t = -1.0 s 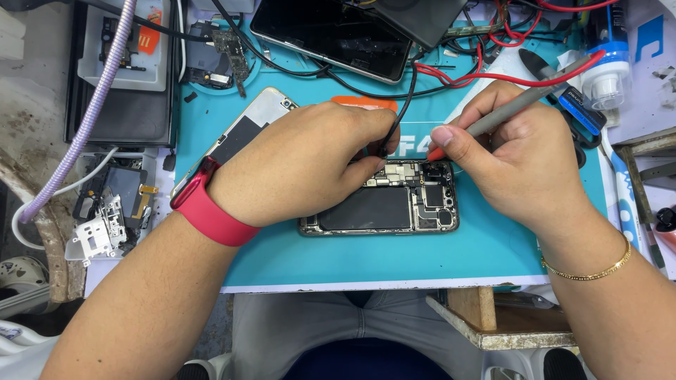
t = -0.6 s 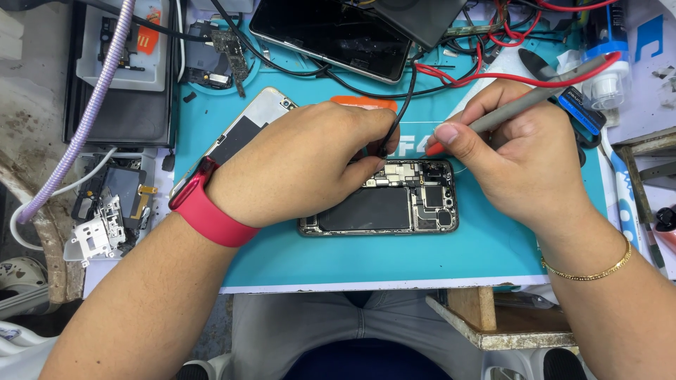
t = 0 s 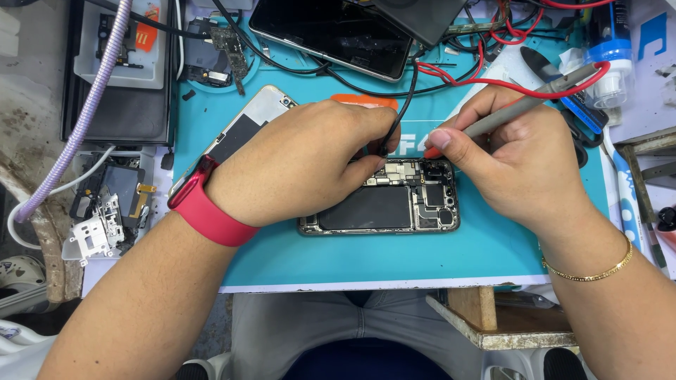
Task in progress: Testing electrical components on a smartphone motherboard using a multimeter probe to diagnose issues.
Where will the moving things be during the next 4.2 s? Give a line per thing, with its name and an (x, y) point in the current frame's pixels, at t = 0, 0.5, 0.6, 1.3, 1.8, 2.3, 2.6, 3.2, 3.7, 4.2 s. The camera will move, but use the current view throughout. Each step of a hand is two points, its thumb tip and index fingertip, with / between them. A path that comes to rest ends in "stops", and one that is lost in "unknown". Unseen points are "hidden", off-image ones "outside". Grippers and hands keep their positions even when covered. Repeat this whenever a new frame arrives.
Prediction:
grey multimeter probe with red tip and lead: (503, 115) (503, 115) (503, 116) (503, 117) (501, 124) (497, 129) (495, 129) (501, 119) stops
right hand: (430, 134)/(451, 137) (429, 136)/(452, 136) (428, 136)/(453, 136) (428, 137)/(450, 140) (424, 144)/(444, 141) (422, 150)/(432, 145) (423, 151)/(431, 145) (428, 136)/(440, 144) stops

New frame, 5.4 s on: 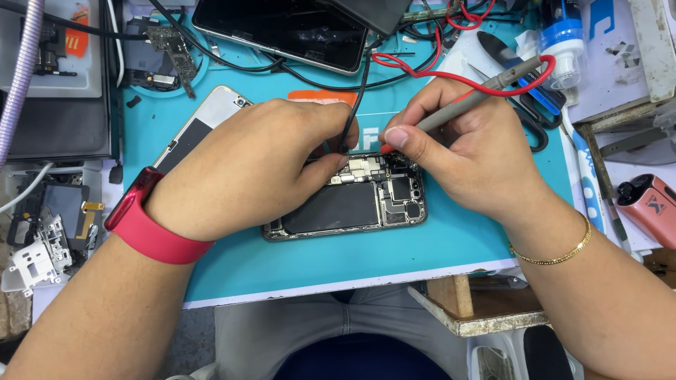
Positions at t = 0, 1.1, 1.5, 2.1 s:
grey multimeter probe with red tip and lead: (458, 108) (440, 147) (422, 158) (422, 158)
right hand: (388, 130)/(398, 135) (460, 157)/(486, 120) outside outside

